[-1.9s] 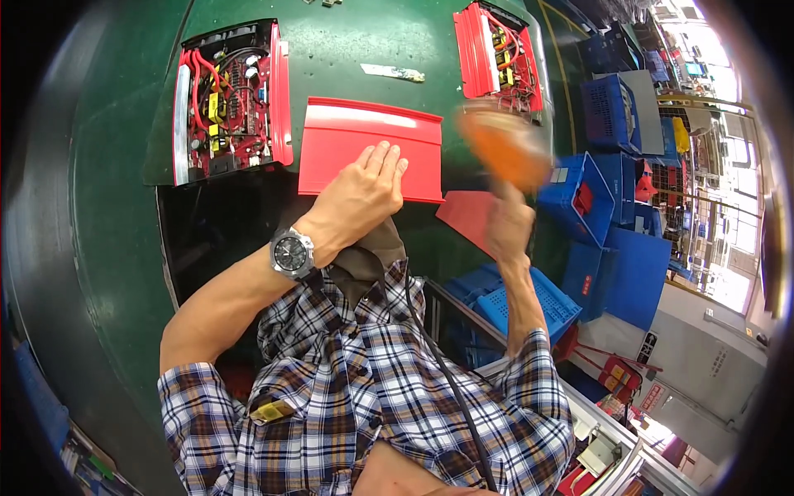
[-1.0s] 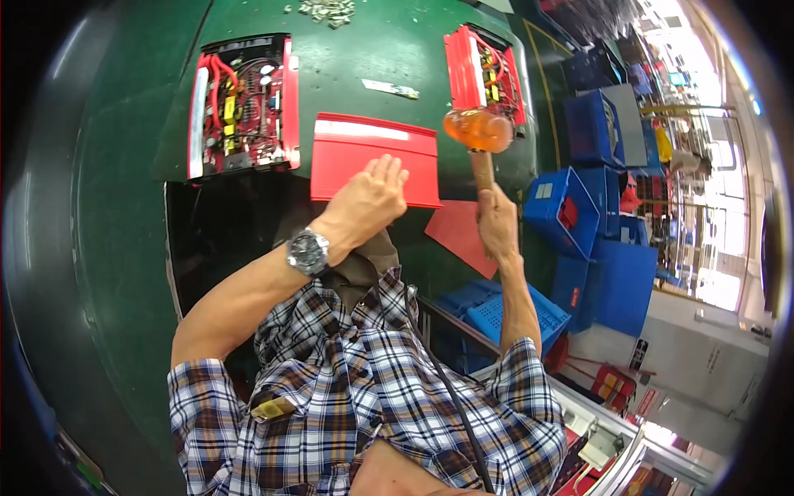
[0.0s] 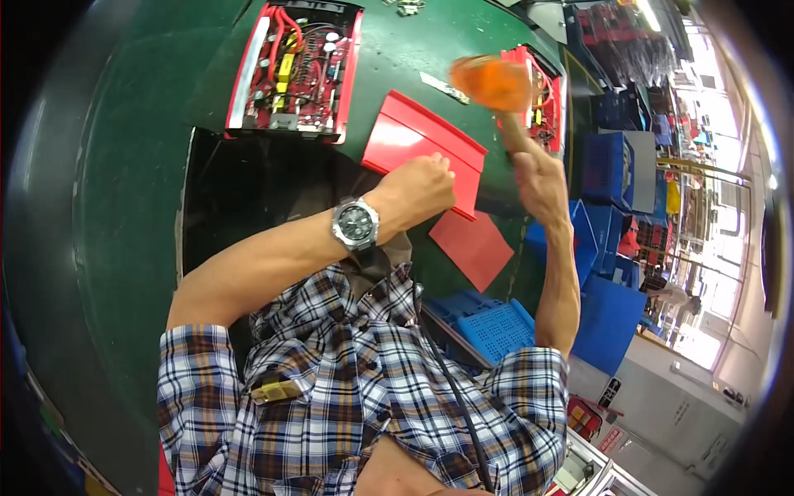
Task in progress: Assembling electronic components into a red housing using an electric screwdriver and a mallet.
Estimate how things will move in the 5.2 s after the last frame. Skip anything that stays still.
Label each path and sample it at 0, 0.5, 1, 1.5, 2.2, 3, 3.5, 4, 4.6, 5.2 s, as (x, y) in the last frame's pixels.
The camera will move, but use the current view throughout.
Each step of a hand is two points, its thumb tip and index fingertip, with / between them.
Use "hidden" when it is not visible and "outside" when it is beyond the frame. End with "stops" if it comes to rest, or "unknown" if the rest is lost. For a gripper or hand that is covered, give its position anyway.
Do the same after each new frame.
orange mallet with wooden handle: (502, 105) (518, 171) (494, 76) stops
red ribbed housing cover: (424, 149) (425, 145) (380, 90) (294, 49) (297, 59) (306, 69) (329, 96) (336, 90) hidden hidden
red inverter housing with electronics: (295, 71) (295, 71) (295, 71) (292, 78) (291, 84) (303, 91) (330, 104) (337, 99) (358, 51) (426, 20)
left hand: (428, 195)/(437, 175) (428, 182)/(435, 168) (360, 93)/(364, 71) (277, 31)/(276, 23) (260, 34)/(269, 27) (296, 167)/(315, 128) (293, 169)/(335, 111) (302, 155)/(343, 106) (335, 83)/(387, 24) (361, 35)/outside
right hand: (514, 152)/(513, 158) (514, 201)/(509, 213) (483, 99)/(500, 85) (331, 38)/(350, 48) (328, 43)/(346, 69) (273, 66)/(297, 27) (250, 16)/outside (265, 40)/(266, 0) unknown

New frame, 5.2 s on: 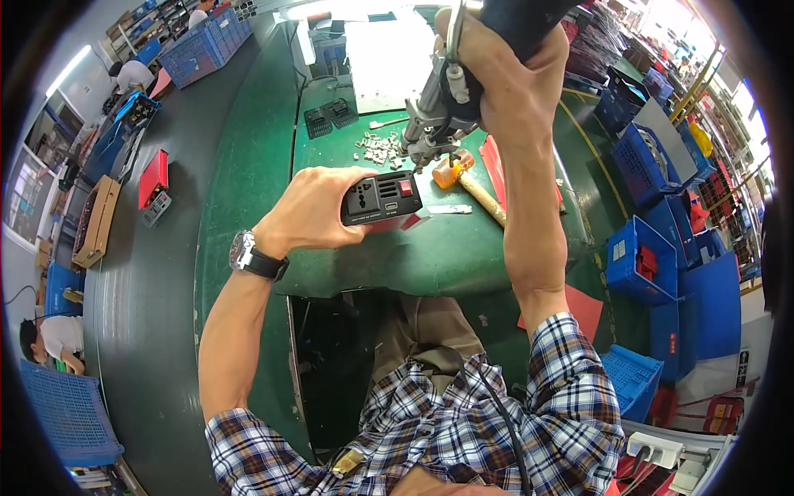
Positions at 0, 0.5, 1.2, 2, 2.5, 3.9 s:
red inverter housing with electronics: (380, 201) (380, 198) (367, 210) (370, 201) (394, 234) (360, 229)
black electric screwdriver: (469, 68) (450, 69) (425, 13) (294, 68) outside (509, 60)
left hand: (357, 223)/(374, 177) (353, 220)/(371, 169) (373, 235)/(323, 189) (374, 226)/(321, 184) (352, 246)/(334, 212) (401, 253)/(376, 202)
right hand: (451, 15)/(468, 13) (414, 25)/(433, 17) outside (230, 91)/(243, 86) outside outside

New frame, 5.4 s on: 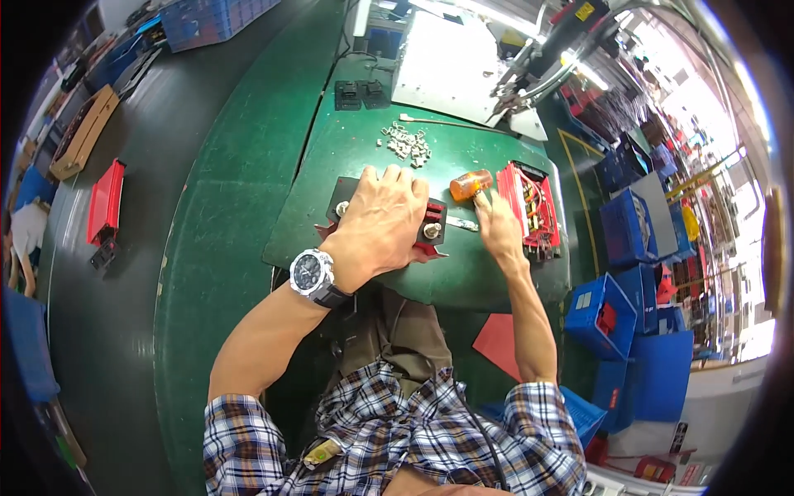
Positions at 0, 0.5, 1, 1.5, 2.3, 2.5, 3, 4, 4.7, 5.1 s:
orange mallet with wooden handle: (478, 193) (455, 125) (379, 121) (515, 145) (468, 205) stops
red inverter housing with electronics: (387, 218) (401, 216) (409, 218) (404, 226) (386, 221) (381, 219) (389, 223) (370, 221) (369, 220) (389, 218)
black electric screwdriver: (552, 47) (552, 47) (552, 47) (552, 47) (552, 47) (552, 47) (519, 51) (540, 131) (521, 139) (581, 82)
right hand: (479, 204)/(492, 184) (477, 161)/(484, 147) (452, 129)/(439, 114) (535, 189)/(537, 161) (484, 169)/(500, 144) (512, 18)/(530, 10) (531, 14)/(520, 1) (537, 51)/(536, 72) (506, 77)/(529, 70) (545, 27)/(555, 22)

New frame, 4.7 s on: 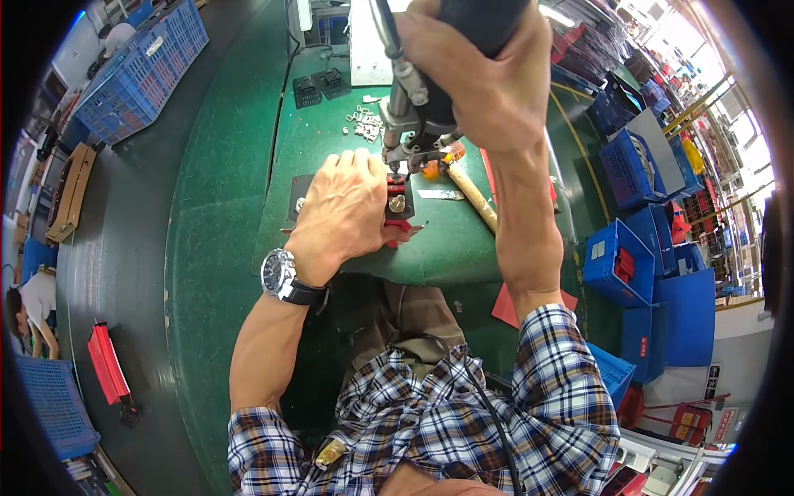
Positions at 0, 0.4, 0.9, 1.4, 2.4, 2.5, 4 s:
red inverter housing with electronics: (355, 207) (369, 201) (367, 202) (367, 205) (369, 208) (367, 209) outside
black electric screwdriver: (440, 68) outside (230, 35) (235, 61) (252, 71) (251, 69) (588, 125)
red inverter housing with electronics: (108, 367) (108, 367) (108, 367) (108, 367) (108, 367) (108, 367) (159, 495)
left hand: (399, 231)/(370, 179) (418, 229)/(391, 174) (407, 224)/(392, 167) (411, 227)/(390, 168) (409, 229)/(393, 171) (408, 229)/(393, 172) (165, 495)/(160, 494)
right hand: (400, 7)/outside outside (177, 21)/outside (179, 17)/outside (175, 61)/(192, 15) (179, 62)/(198, 18) (598, 115)/(587, 87)

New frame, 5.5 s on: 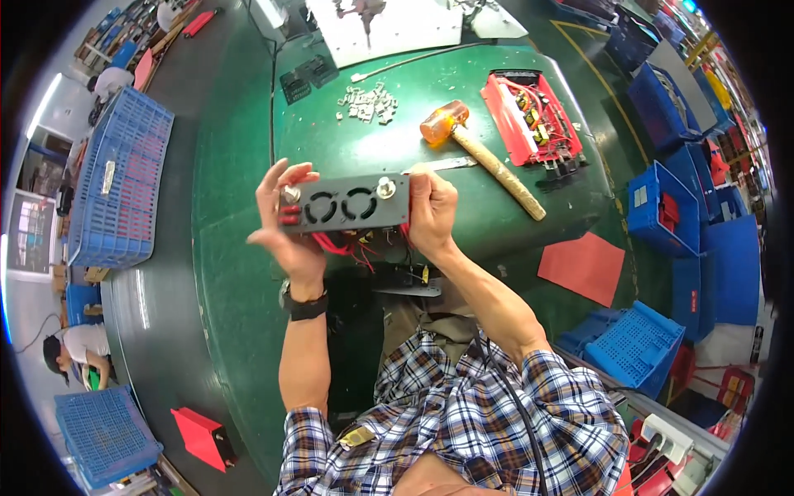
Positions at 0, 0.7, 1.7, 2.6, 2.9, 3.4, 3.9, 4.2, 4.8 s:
black electric screwdriver: (368, 12) hidden outside outside outside (279, 18) (270, 14) (272, 11) (277, 1)
red inverter housing with electronics: (347, 217) (321, 208) (321, 156) (350, 143) (337, 148) (354, 160) (341, 148) (342, 144) (330, 136)
left hand: (262, 217)/(296, 166) (291, 225)/(307, 184) (402, 191)/(357, 147) (420, 174)/(368, 133) (416, 164)/(365, 129) (420, 168)/(376, 132) (402, 144)/(363, 119) (401, 140)/(361, 114) (401, 131)/(361, 109)
right hand: (417, 169)/(401, 188) (412, 175)/(393, 159) outside outside outside outside outside outside (230, 13)/outside

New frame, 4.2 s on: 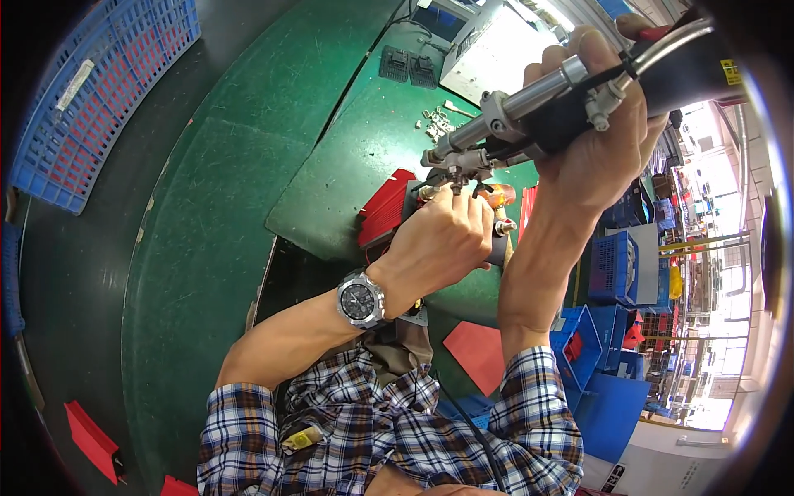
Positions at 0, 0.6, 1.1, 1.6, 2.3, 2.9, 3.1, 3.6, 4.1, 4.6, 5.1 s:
orange mallet with wooden handle: (500, 203) (500, 203) (500, 203) (500, 203) (500, 203) (490, 195) (493, 188) (521, 182) stops
black electric screwdriver: (577, 105) (558, 67) (548, 75) (604, 67) stops
red inverter housing with electronics: (426, 221) (418, 201) (418, 205) (441, 197) (408, 234) (432, 136) (448, 145) (447, 166) (448, 156) (448, 147) (448, 136)
left hand: (472, 251)/(463, 206) (477, 242)/(461, 194) (473, 244)/(457, 192) (488, 225)/(485, 164) (366, 259)/(386, 248) (420, 84)/(412, 67) (416, 116)/(413, 95) (409, 192)/(411, 164) (417, 175)/(417, 147) (406, 165)/(410, 138) (421, 156)/(425, 129)
right hand: (604, 58)/(616, 23) (541, 28)/outside (537, 31)/(557, 6) (502, 201)/(518, 169) (446, 216)/(412, 227) (473, 202)/(474, 204) (476, 196)/(476, 194) (485, 206)/(485, 187) (480, 195)/(482, 173) (480, 180)/(479, 159) (498, 179)/(485, 157)

